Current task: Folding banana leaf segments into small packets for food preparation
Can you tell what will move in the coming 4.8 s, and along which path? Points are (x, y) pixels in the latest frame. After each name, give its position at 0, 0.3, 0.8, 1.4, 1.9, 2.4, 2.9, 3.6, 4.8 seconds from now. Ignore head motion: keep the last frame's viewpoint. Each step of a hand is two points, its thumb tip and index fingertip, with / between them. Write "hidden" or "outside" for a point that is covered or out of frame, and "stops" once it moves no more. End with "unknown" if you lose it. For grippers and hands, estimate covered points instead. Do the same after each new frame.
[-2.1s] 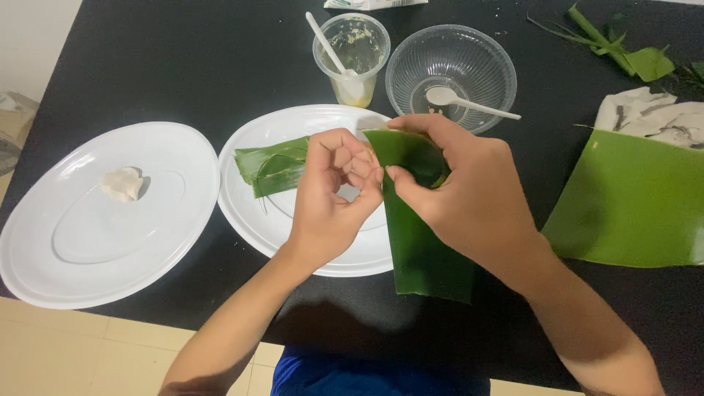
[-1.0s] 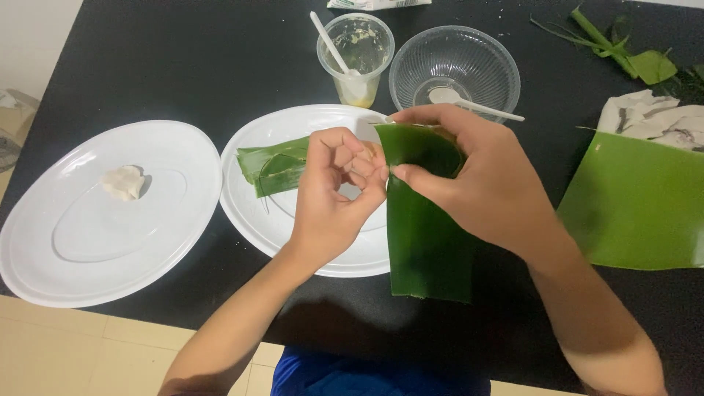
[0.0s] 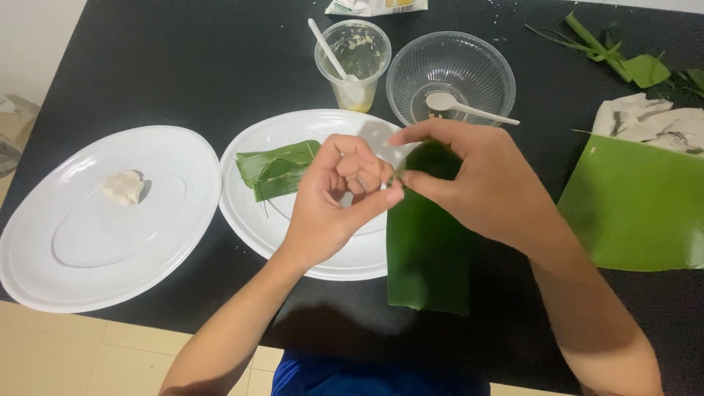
dark green banana leaf piece: (427, 225) (425, 231) (427, 224) (444, 210) (449, 210) (468, 198) (478, 190) (564, 147) (562, 149)
thin banana leaf strip: hidden (392, 196) hidden hidden (415, 229) (426, 217) (394, 233) (340, 344) (320, 125)
left hand: (399, 192)/(373, 170) (397, 217)/(383, 175) (387, 218)/(375, 151) (397, 193)/(397, 174) (410, 203)/(411, 188) (425, 235)/(434, 196) (418, 243)/(431, 191) (293, 339)/(300, 337) (302, 133)/(302, 133)
right hand: (408, 173)/(393, 150) (414, 179)/(392, 153) (407, 169)/(405, 143) (426, 159)/(420, 128) (426, 162)/(422, 131) (453, 147)/(454, 115) (462, 141)/(466, 105) (584, 73)/(605, 30) (565, 89)/(576, 41)

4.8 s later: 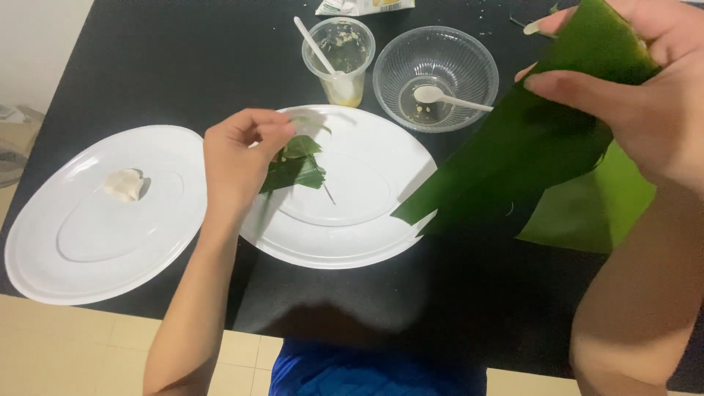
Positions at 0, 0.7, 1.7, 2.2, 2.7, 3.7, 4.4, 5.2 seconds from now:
dark green banana leaf piece: (533, 130) (523, 133) (408, 210) (408, 214) (404, 218) (406, 221) (408, 225) (400, 231)
thin banana leaf strip: (307, 118) (349, 181) stops
left hand: (289, 126)/(289, 126) (273, 149)/(275, 134) (372, 173)/(353, 159) (373, 176)/(355, 161) (372, 181)/(354, 168) (374, 183)/(361, 171) (378, 179)/(362, 166) (380, 210)/(368, 167)
right hand: (532, 71)/(540, 25) (511, 82)/(524, 37) (390, 174)/(384, 123) (389, 176)/(383, 128) (387, 181)/(376, 136) (390, 183)/(383, 143) (388, 182)/(384, 156) (400, 179)/(387, 157)

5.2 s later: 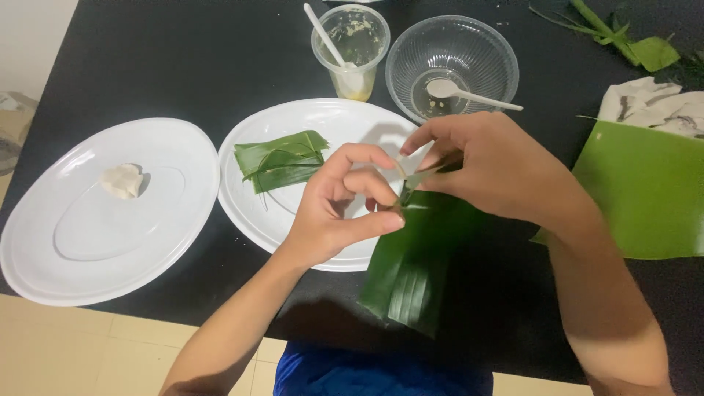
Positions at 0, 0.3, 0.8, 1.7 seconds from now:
dark green banana leaf piece: (420, 240) (438, 229) (465, 200) (488, 186)
left hand: (402, 220)/(390, 173) (402, 270)/(403, 214) (392, 215)/(399, 189) (410, 296)/(402, 291)
right hand: (419, 183)/(405, 159) (420, 177)/(422, 148) (454, 148)/(453, 123) (482, 134)/(482, 99)

